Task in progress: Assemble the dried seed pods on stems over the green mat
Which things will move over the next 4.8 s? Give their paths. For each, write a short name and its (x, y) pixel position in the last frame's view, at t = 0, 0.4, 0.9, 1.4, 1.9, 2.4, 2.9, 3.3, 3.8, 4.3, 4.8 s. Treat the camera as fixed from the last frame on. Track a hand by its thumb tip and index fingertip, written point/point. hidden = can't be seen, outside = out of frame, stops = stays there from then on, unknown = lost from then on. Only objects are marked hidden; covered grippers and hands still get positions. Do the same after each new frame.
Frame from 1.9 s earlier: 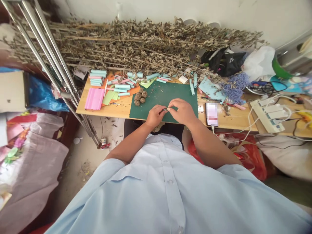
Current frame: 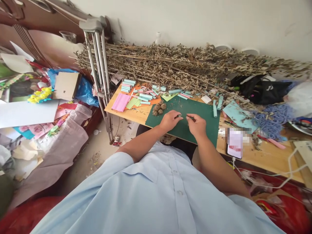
light blue paper tube: (179, 116) (179, 116) (174, 122) (172, 118) (168, 114) (168, 112) (170, 113) (167, 113) stops
large brown dried plant ball: (163, 107) (163, 107) (164, 106) (185, 108) (188, 125) (187, 126) (187, 125) (184, 125) (181, 124) (180, 124) (178, 126)
left hand: (182, 118)/(181, 117) (181, 118)/(179, 118) (177, 124)/(176, 123) (174, 121)/(174, 120) (169, 115)/(167, 117) (169, 115)/(167, 117) (167, 118)/(166, 116) (183, 122)/(183, 120) (183, 120)/(182, 119) (185, 121)/(181, 121) (184, 122)/(182, 122)
right hand: (187, 117)/(186, 115) (185, 109)/(184, 107) (166, 109)/(162, 106) (181, 110)/(182, 106) (183, 125)/(185, 123) (182, 125)/(184, 123) (182, 125)/(183, 123) (182, 126)/(184, 121) (185, 125)/(182, 121) (185, 124)/(181, 123) (185, 125)/(182, 126)

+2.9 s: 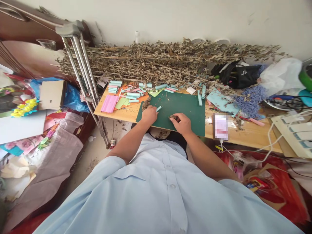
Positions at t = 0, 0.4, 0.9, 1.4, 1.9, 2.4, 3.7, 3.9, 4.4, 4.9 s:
large brown dried plant ball: (175, 118) (173, 117) (169, 117) (169, 117) (168, 119) (169, 118) (167, 115) stops
small brown dried plant tuft: hidden hidden hidden hidden hidden (173, 116) (171, 108) stops
left hand: (157, 113)/(155, 112) (171, 115)/(171, 113) (171, 113)/(170, 112) (172, 114)/(170, 114) (172, 115)/(170, 115) (170, 114)/(170, 113) stops

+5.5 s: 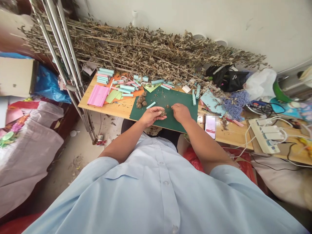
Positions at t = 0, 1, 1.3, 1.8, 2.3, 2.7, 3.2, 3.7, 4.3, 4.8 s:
small brown dried plant tuft: hidden hidden hidden hidden hidden hidden (168, 116) (179, 109) stops
left hand: (164, 112)/(164, 110) (167, 116)/(166, 113) (167, 116)/(165, 115) (165, 115)/(164, 113) (168, 116)/(166, 114) (169, 117)/(167, 116) (167, 116)/(165, 114) (167, 115)/(165, 114) (167, 116)/(165, 114) (166, 112)/(164, 109)
right hand: (174, 110)/(170, 109) (167, 115)/(165, 116) (166, 116)/(165, 116) (167, 113)/(166, 114) (167, 115)/(165, 117) (166, 116)/(165, 117) (167, 114)/(167, 115) (179, 107)/(178, 108) (181, 109)/(177, 107) (171, 113)/(170, 110)

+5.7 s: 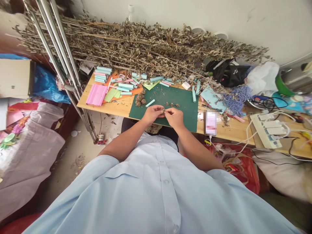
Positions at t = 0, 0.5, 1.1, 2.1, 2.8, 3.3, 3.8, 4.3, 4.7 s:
small brown dried plant tuft: hidden hidden (167, 113) (184, 105) stops
small brown dried plant tuft: hidden hidden hidden hidden hidden hidden (166, 111) (190, 104) (188, 106)
right hand: (166, 112)/(164, 112) (166, 111)/(166, 110) (167, 111)/(168, 110) (187, 107)/(182, 105) (162, 113)/(163, 109) (165, 111)/(162, 110) (166, 110)/(165, 109) (189, 104)/(188, 104) (189, 109)/(185, 109)

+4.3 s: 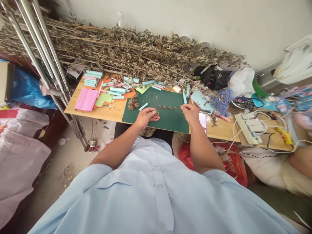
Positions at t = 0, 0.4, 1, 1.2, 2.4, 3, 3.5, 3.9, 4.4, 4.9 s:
small brown dried plant tuft: hidden hidden hidden hidden hidden hidden hidden (158, 116) (159, 110) (159, 109)
right hand: (181, 107)/(180, 107) (181, 112)/(177, 112) (184, 108)/(181, 107) (176, 109)/(175, 107) (158, 118)/(158, 113) (159, 116)/(157, 116) (159, 117)/(156, 118) (158, 116)/(158, 115) (161, 112)/(158, 112) (163, 111)/(159, 110)

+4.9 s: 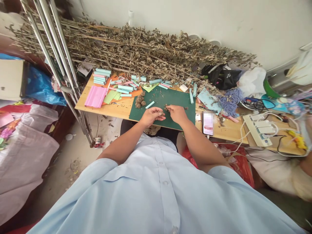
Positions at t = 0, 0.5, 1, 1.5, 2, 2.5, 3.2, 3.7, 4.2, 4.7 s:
small brown dried plant tuft: hidden hidden hidden hidden (167, 115) (172, 111) stops
left hand: (164, 113)/(162, 112) (166, 118)/(162, 114) (164, 114)/(162, 112) (167, 116)/(164, 113) (165, 114)/(163, 112) (166, 116)/(164, 113) (168, 116)/(164, 113) (167, 116)/(164, 113) (169, 117)/(164, 114) (169, 119)/(166, 117)
right hand: (169, 110)/(165, 109) (165, 115)/(162, 114) (166, 115)/(165, 114) (167, 116)/(164, 117) (166, 114)/(166, 114) (173, 111)/(170, 111) (176, 111)/(172, 109) (171, 110)/(169, 109) (166, 116)/(164, 114) (167, 118)/(165, 119)

